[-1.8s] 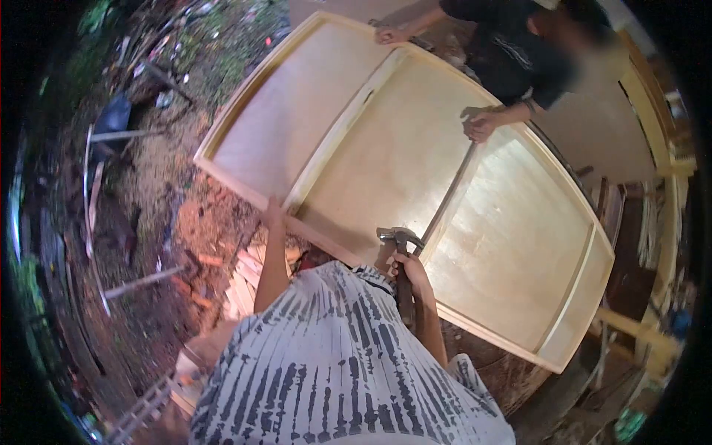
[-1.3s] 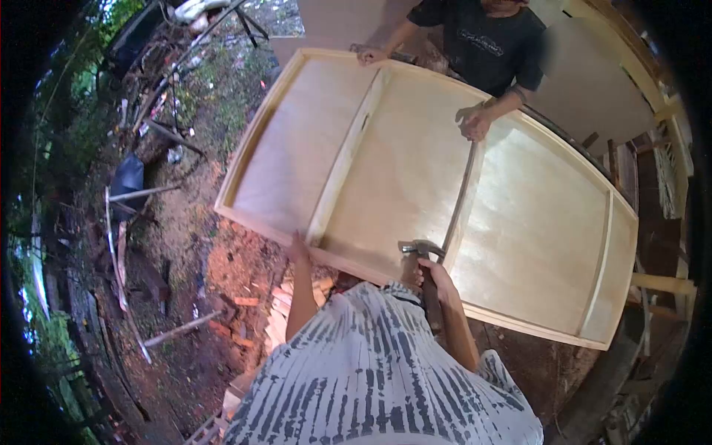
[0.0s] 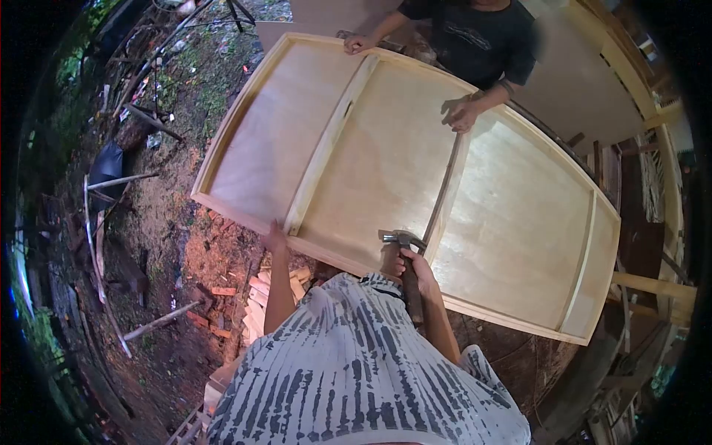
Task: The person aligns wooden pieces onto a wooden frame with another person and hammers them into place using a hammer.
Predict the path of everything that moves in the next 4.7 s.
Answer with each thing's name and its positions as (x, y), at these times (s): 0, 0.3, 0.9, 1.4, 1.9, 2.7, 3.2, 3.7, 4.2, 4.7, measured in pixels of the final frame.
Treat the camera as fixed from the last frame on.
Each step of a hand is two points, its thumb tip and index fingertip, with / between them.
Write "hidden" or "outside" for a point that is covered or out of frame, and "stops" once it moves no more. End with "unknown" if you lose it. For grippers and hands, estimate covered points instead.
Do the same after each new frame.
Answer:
claw hammer: (409, 271) (408, 274) (389, 272) (375, 252) (396, 241) (470, 96) stops
wooden frame with plywood panel: (417, 178) (414, 180) (406, 192) (408, 175) (411, 176) (420, 177) (420, 181) (425, 173) (420, 174) (412, 175)
wooden strip: (451, 184) (451, 184) (451, 184) (451, 184) (451, 184) (455, 180) (455, 183) (462, 168) (456, 173) (443, 183)
left hand: (272, 218)/(276, 227) (273, 219)/(275, 228) (276, 214)/(279, 224) (278, 215)/(282, 227) (278, 215)/(280, 227) (273, 218)/(280, 228) (272, 220)/(277, 228) (273, 223)/(275, 231) (272, 222)/(277, 227) (271, 223)/(255, 236)
right hand: (402, 249)/(401, 256) (402, 248)/(401, 255) (396, 259)/(398, 258) (384, 263)/(378, 248) (394, 245)/(391, 228) (426, 241)/(450, 225) (428, 240)/(450, 226) (429, 242)/(451, 227) (428, 240)/(450, 226) (425, 239)/(446, 222)

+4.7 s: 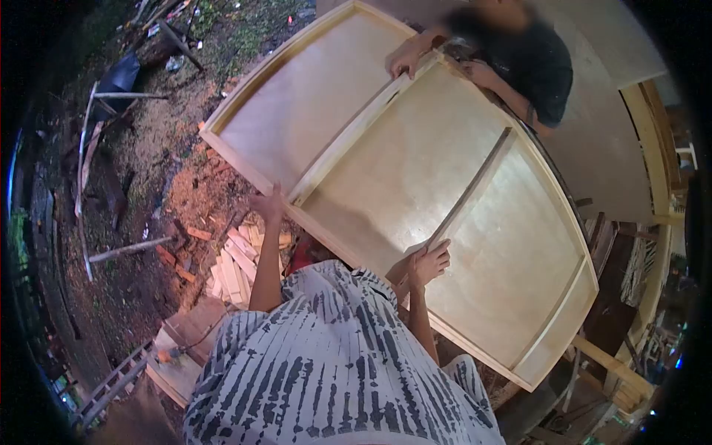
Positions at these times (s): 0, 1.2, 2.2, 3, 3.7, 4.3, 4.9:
claw hammer: (472, 63) (472, 63) (315, 176) (337, 209) (331, 206) (326, 205) (320, 197)
wooden frame with plywood panel: (434, 184) (424, 171) (390, 183) (399, 185) (400, 191) (413, 191) (408, 192)
wooden strip: (463, 202) (462, 194) (454, 220) stops
wooden strip: (352, 128) (354, 133) (351, 144) stops
left hand: (277, 183)/(255, 191) (343, 165)/(334, 148) (276, 182)/(277, 190) (279, 186)/(281, 191) (281, 187)/(284, 195) (284, 187)/(280, 193) (279, 179)/(278, 182)
right hand: (425, 248)/(451, 239) (444, 184)/(472, 170) (307, 189)/(315, 180) (330, 217)/(336, 210) (319, 213)/(323, 205) (318, 214)/(329, 209) (308, 201)/(319, 202)

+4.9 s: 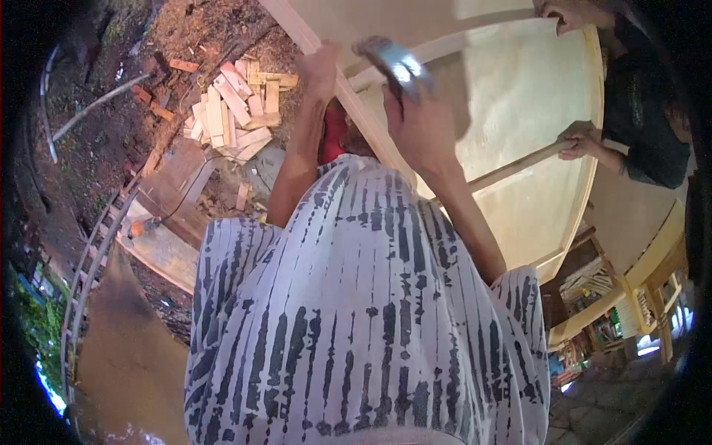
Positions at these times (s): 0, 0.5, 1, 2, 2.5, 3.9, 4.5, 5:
claw hammer: (405, 95) (416, 117) (379, 110) (437, 193) (433, 181) (440, 135) (401, 119) (445, 167)
wooden frame with plywood panel: (495, 131) (488, 134) (473, 116) (494, 134) (489, 130) (492, 124) (490, 125) (500, 126)
left hand: (333, 33)/(326, 33) (332, 41)/(323, 43) (313, 29)/(308, 39) (319, 21)/(319, 30) (308, 45)/(321, 54) (336, 18)/(321, 27) (339, 24)/(307, 27) (305, 28)/(316, 34)
right hand: (386, 92)/(397, 96) (399, 117)/(407, 120) (375, 117)/(383, 109) (422, 168)/(434, 160) (418, 165)/(435, 156) (406, 139)/(417, 130) (393, 117)/(404, 116) (429, 160)/(436, 164)

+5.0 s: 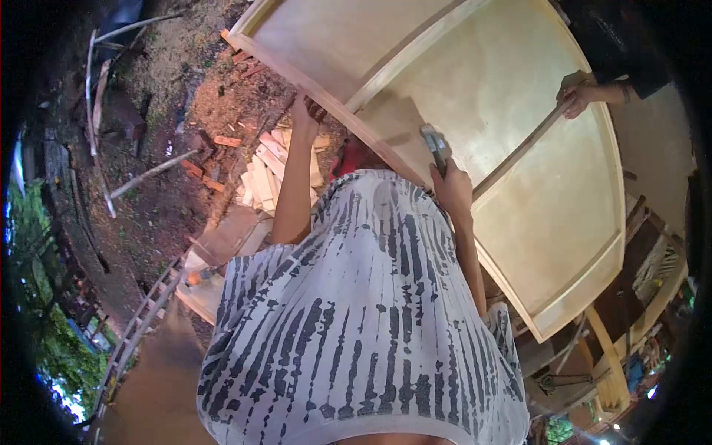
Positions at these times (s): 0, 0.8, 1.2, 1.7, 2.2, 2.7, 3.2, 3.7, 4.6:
claw hammer: (443, 164) (418, 176) (406, 187) (398, 207) (397, 197) (407, 179) (417, 169) (420, 165) (418, 163)
wooden frame with plywood panel: (486, 111) (473, 120) (480, 122) (473, 124) (479, 122) (491, 114) stops
left hand: (299, 85)/(313, 89) (304, 74)/(304, 86) (294, 98)/(317, 98) (297, 113)/(310, 116) (296, 113)/(307, 117) (319, 99)/(324, 104) (333, 102)/(331, 102) stops
right hand: (432, 166)/(442, 169) (420, 176)/(430, 173) (418, 181)/(429, 179) (413, 192)/(419, 188) (411, 191)/(420, 185) (417, 182)/(424, 180) (423, 174)/(432, 169) stops

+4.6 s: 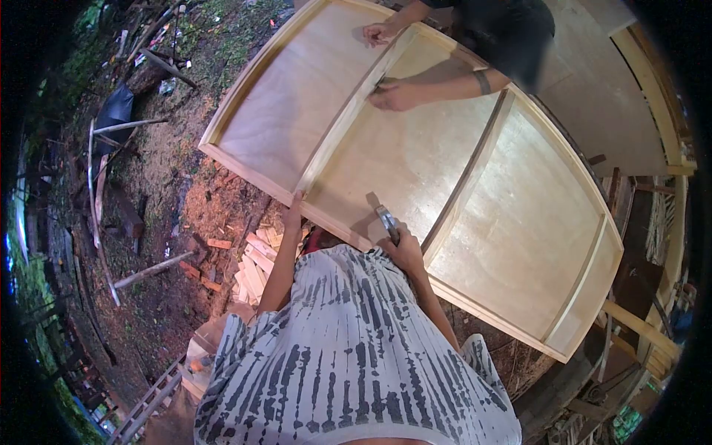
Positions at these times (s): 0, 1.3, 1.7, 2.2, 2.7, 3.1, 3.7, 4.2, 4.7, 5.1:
claw hammer: (395, 236) (453, 111) (453, 111) (453, 111) (453, 111) (453, 111) (453, 111) (453, 111) (445, 112) (435, 113)
wooden frame with plywood panel: (434, 167) (475, 167) (502, 156) (516, 144) (501, 108) stops
left hand: (298, 193)/(301, 191) (353, 162)/(353, 168) (377, 157)/(374, 162) (398, 144)/(396, 149) (396, 255)/(395, 251) (384, 227)/(377, 225) (355, 215)/(350, 215) (466, 124)/(465, 114) (457, 113)/(450, 101) (451, 106)/(441, 96)
right hand: (384, 242)/(393, 235) (461, 287)/(463, 279) (373, 366)/(374, 364) (309, 345)/(307, 341) (352, 347)/(353, 345) (425, 400)/(424, 396) (438, 338)/(437, 338) (489, 294)/(487, 291) (524, 244)/(519, 243) (541, 220)/(536, 225)

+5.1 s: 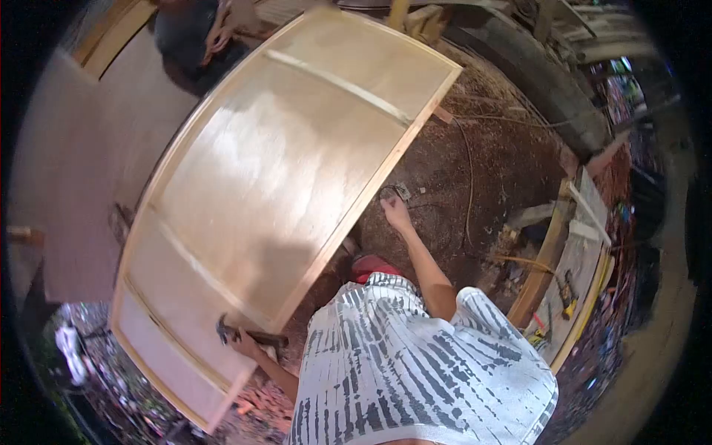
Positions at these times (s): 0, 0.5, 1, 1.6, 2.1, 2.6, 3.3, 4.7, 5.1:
claw hammer: (249, 335) (246, 344) (252, 352) (270, 356) (278, 357) (271, 349) (283, 310) (312, 220) (364, 185)
wooden frame with plywood panel: (247, 211) (273, 186) (274, 189) (270, 193) (254, 204) (263, 238) (250, 246) (284, 218) (283, 214)
left hand: (239, 325)/(228, 330) (236, 320)/(221, 331) (245, 333)/(233, 346) (253, 337)/(246, 352) (259, 349)/(248, 361) (262, 331)/(253, 345) (280, 321)/(275, 330) (272, 352)/(287, 359) (272, 362)/(279, 375)
right hand: (383, 201)/(388, 202) (384, 173)/(392, 175) (378, 180)/(403, 178) (393, 189)/(410, 177) (392, 190)/(414, 185) (398, 186)/(413, 180) (331, 194)/(335, 192) (330, 235)/(327, 230) (379, 200)/(376, 197)

